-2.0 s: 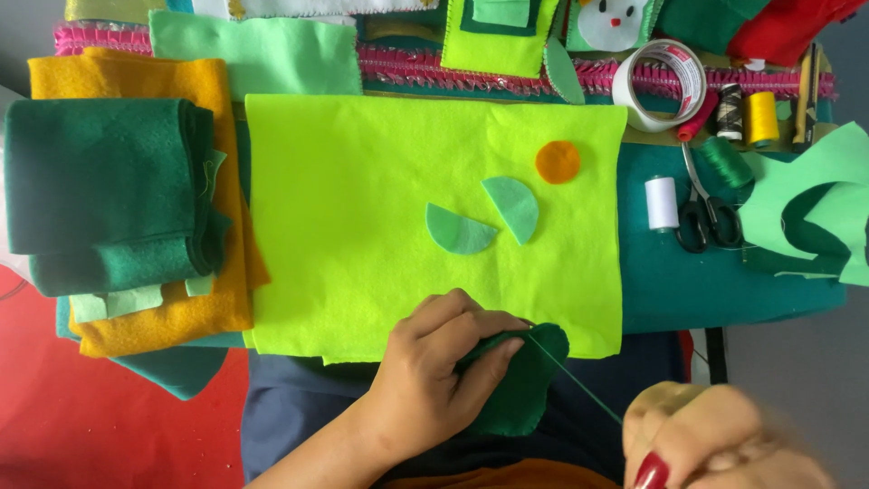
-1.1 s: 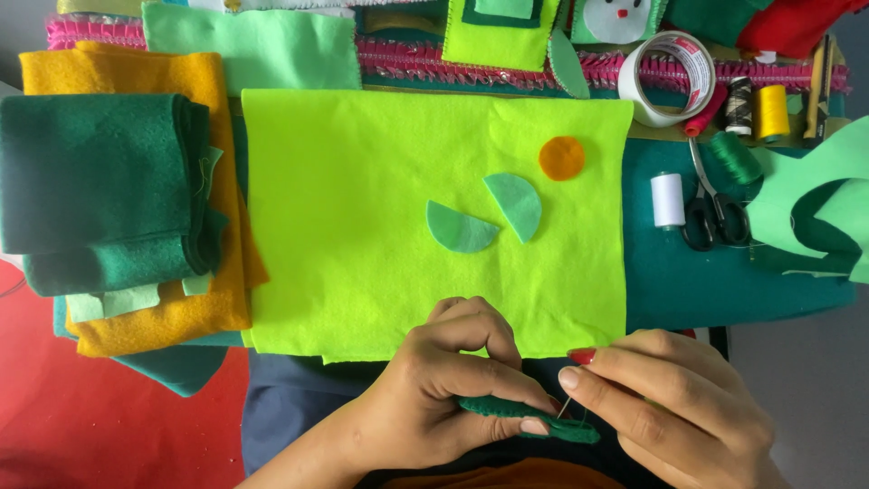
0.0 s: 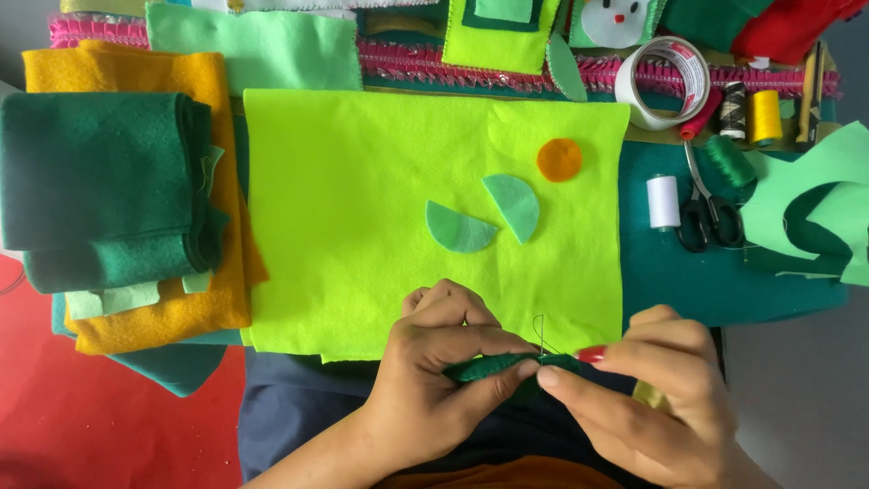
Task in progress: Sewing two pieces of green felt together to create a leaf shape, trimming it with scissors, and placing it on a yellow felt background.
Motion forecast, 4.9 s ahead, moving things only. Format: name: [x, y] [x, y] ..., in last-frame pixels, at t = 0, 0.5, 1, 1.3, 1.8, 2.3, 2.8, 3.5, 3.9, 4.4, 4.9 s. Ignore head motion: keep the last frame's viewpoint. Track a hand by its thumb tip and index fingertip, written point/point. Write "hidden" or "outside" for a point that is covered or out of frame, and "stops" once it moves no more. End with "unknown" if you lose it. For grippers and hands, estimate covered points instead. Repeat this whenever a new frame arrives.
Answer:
dark green scalloped felt piece: [505, 365] [501, 352] [483, 334] [483, 334] [507, 363] [501, 386] [500, 371] [507, 408] [508, 411] [506, 395] [511, 374]
sewing needle with green thread: [542, 346] [576, 428] [540, 374] [541, 375] [621, 375] [762, 430] [674, 421] [557, 409] [557, 417] [555, 379] [555, 372]
left hand: [535, 363]/[534, 352] [526, 346]/[523, 334] [505, 344]/[520, 344] [508, 342]/[517, 343] [509, 353]/[519, 340] [526, 385]/[538, 378] [533, 379]/[539, 374] [533, 422]/[536, 418] [536, 425]/[541, 422] [537, 396]/[534, 389] [526, 353]/[534, 353]
right hand: [550, 367]/[549, 370] [572, 447]/[560, 430] [552, 381]/[543, 371] [545, 390]/[540, 382] [599, 381]/[564, 364] [685, 417]/[676, 401] unknown

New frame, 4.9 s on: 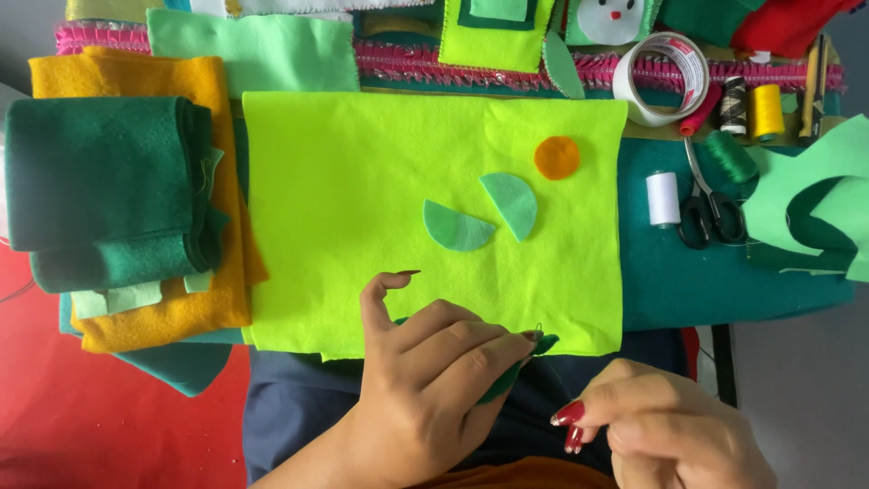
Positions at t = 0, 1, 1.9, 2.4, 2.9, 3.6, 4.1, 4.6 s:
dark green scalloped felt piece: [505, 369] [461, 320] [537, 417] [529, 398] [521, 414] [515, 420] [515, 415] [507, 390]
sewing needle with green thread: [550, 367] [551, 356] [803, 408] [688, 416] [605, 421] [568, 434] [562, 438] [566, 401]
left hand: [520, 349]/[527, 348] [517, 345]/[523, 352] [559, 435]/[567, 407] [558, 411]/[565, 397] [547, 434]/[554, 419] [549, 441]/[554, 428] [556, 436]/[556, 423] [552, 387]/[549, 377]
right hand: [603, 434]/[609, 426] [553, 365]/[551, 341] [690, 404]/[708, 412] [735, 487]/outside [631, 401]/[601, 388] [595, 413]/[563, 398] [581, 419]/[569, 410] [566, 422]/[567, 418]

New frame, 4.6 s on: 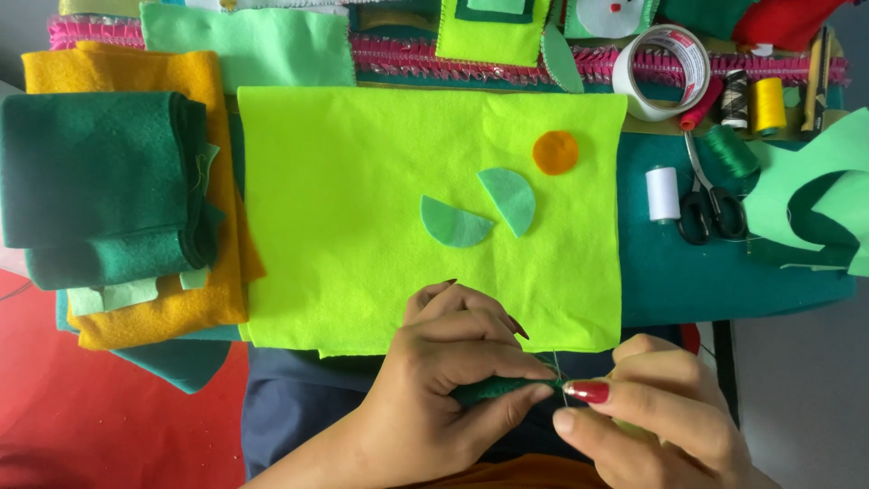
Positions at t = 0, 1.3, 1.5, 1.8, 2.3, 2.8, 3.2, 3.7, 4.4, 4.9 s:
dark green scalloped felt piece: [505, 388] [469, 345] [471, 344] [471, 340] [470, 340] [466, 337] [491, 335] [513, 401] [520, 415] [521, 412]
sewing needle with green thread: [565, 399] [551, 371] [552, 370] [551, 363] [551, 364] [554, 359] [546, 347] [648, 343] [598, 373] [564, 393]
left hand: [550, 386]/[548, 376] [521, 352]/[536, 351] [521, 347]/[534, 358] [513, 345]/[534, 349] [513, 345]/[534, 347] [518, 349]/[535, 346] [520, 341]/[525, 345] [557, 400]/[542, 377] [557, 444]/[558, 427] [551, 442]/[553, 419]
right hand: [565, 421]/[566, 417] [552, 380]/[549, 382] [548, 380]/[549, 383] [556, 369]/[550, 368] [546, 376]/[549, 371] [551, 372]/[562, 358] [560, 351]/[552, 350] [669, 344]/[669, 340] [710, 422]/[724, 414] [569, 410]/[556, 388]

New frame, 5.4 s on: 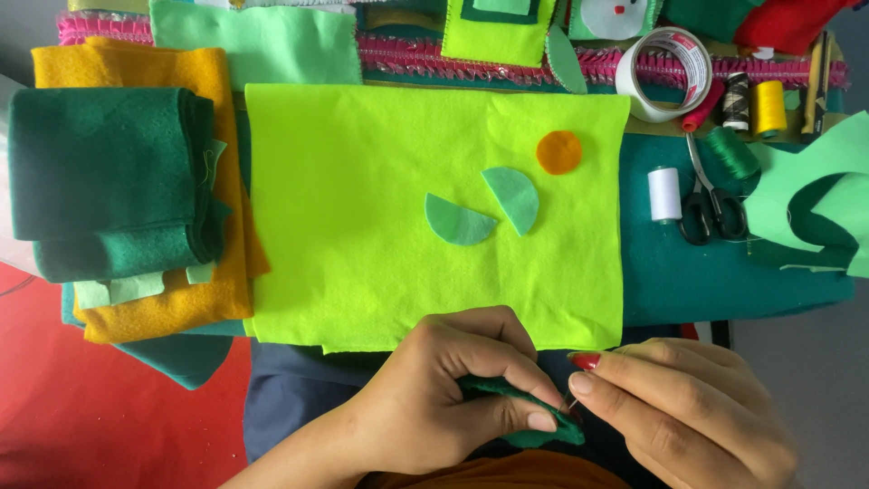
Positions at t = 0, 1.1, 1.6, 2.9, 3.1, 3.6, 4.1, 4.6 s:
dark green scalloped felt piece: [524, 407] [522, 407] [523, 406] [519, 405] [519, 403] [520, 402] [519, 396] [508, 372]
sewing needle with green thread: [573, 403] [572, 408] [569, 405] [562, 400] [561, 400] [560, 399] [556, 399] [551, 395]
left hand: [556, 419]/[564, 399] [560, 425]/[564, 398] [555, 419]/[565, 394] [552, 418]/[555, 396] [550, 414]/[556, 395] [547, 410]/[559, 393] [550, 406]/[552, 388] [548, 380]/[545, 363]
right hand: [603, 395]/[571, 382] [601, 394]/[571, 383] [598, 385]/[568, 381] [583, 380]/[561, 375] [586, 381]/[558, 379] [589, 374]/[560, 375] [594, 399]/[592, 383] [574, 406]/[579, 372]

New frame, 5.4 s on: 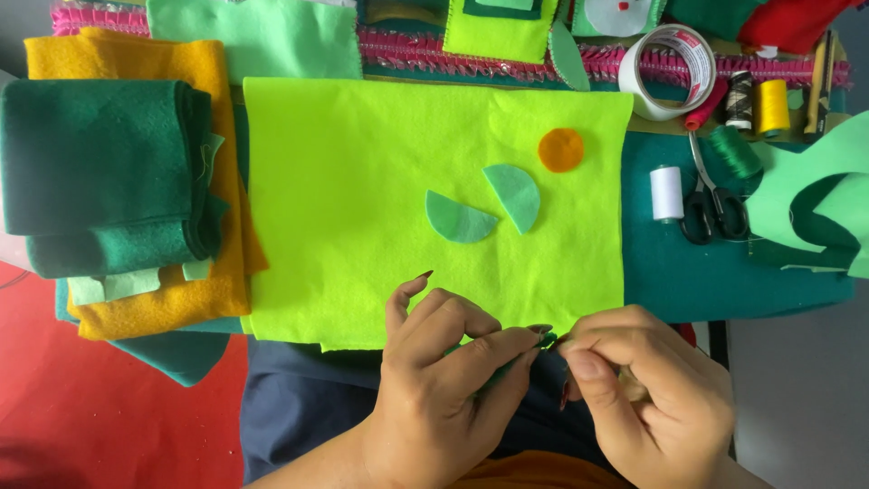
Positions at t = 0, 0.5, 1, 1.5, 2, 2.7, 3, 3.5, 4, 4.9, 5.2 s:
dark green scalloped felt piece: [516, 359] [499, 352] [494, 336] [499, 343] [493, 342] [487, 335] [491, 333] [503, 373] [493, 371] [494, 379] [501, 370]
sewing needle with green thread: [561, 341] [545, 321] [541, 332] [544, 310] [532, 322] [529, 326] [526, 319] [529, 345] [513, 343] [616, 294] [679, 333]
left hand: [530, 345]/[535, 342] [523, 340]/[527, 323] [504, 305]/[505, 297] [512, 313]/[513, 306] [514, 316]/[516, 306] [518, 323]/[517, 306] [518, 325]/[519, 307] [523, 344]/[529, 331] [513, 340]/[519, 320] [518, 352]/[519, 345] [521, 353]/[525, 347]
right hand: [585, 351]/[570, 358] [565, 327]/[557, 317] [540, 328]/[522, 272] [551, 314]/[552, 310] [538, 338]/[548, 331] [541, 336]/[536, 344] [534, 329]/[533, 335] [583, 300]/[534, 291] [534, 315]/[520, 315] [610, 310]/[591, 307] [634, 346]/[616, 359]

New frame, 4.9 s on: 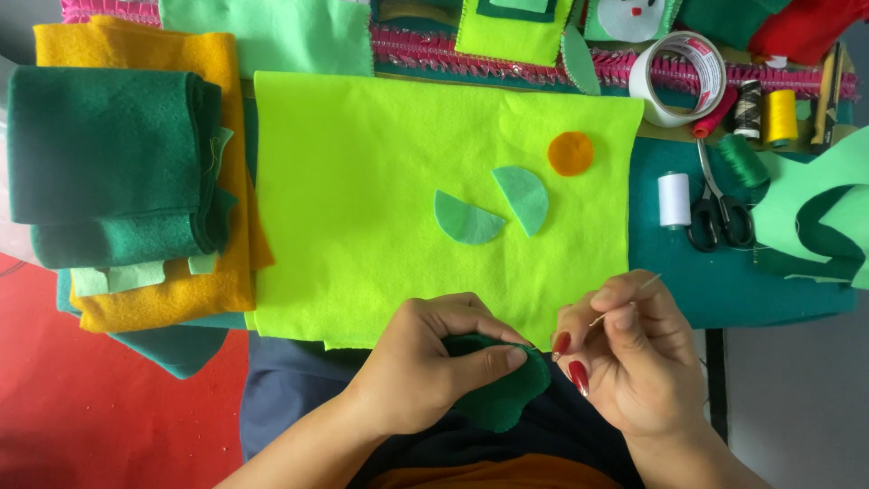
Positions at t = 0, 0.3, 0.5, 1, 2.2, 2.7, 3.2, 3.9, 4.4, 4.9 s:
dark green scalloped felt piece: [500, 382] [506, 373] [510, 378] [514, 425] [518, 376] [512, 356] [511, 359] [516, 369] [509, 367] [507, 369]
sewing needle with green thread: [625, 300] [692, 341] [693, 328] [543, 363] [550, 372] [572, 361] [592, 351] [580, 360] [569, 386] [561, 417]
left hand: [524, 356]/[525, 348] [527, 357]/[531, 350] [530, 366]/[535, 359] [535, 412]/[547, 393] [538, 372]/[543, 364] [539, 351]/[548, 336] [542, 355]/[551, 343] [543, 351]/[546, 344] [547, 360]/[551, 349] [543, 360]/[548, 349]
right hand: [618, 316]/[600, 312] [644, 353]/[627, 365] [639, 324]/[632, 323] [558, 371]/[544, 348] [576, 395]/[582, 381] [611, 439]/[617, 420] [589, 352]/[623, 345] [569, 335]/[583, 323] [559, 359]/[573, 380] [551, 377]/[565, 403]

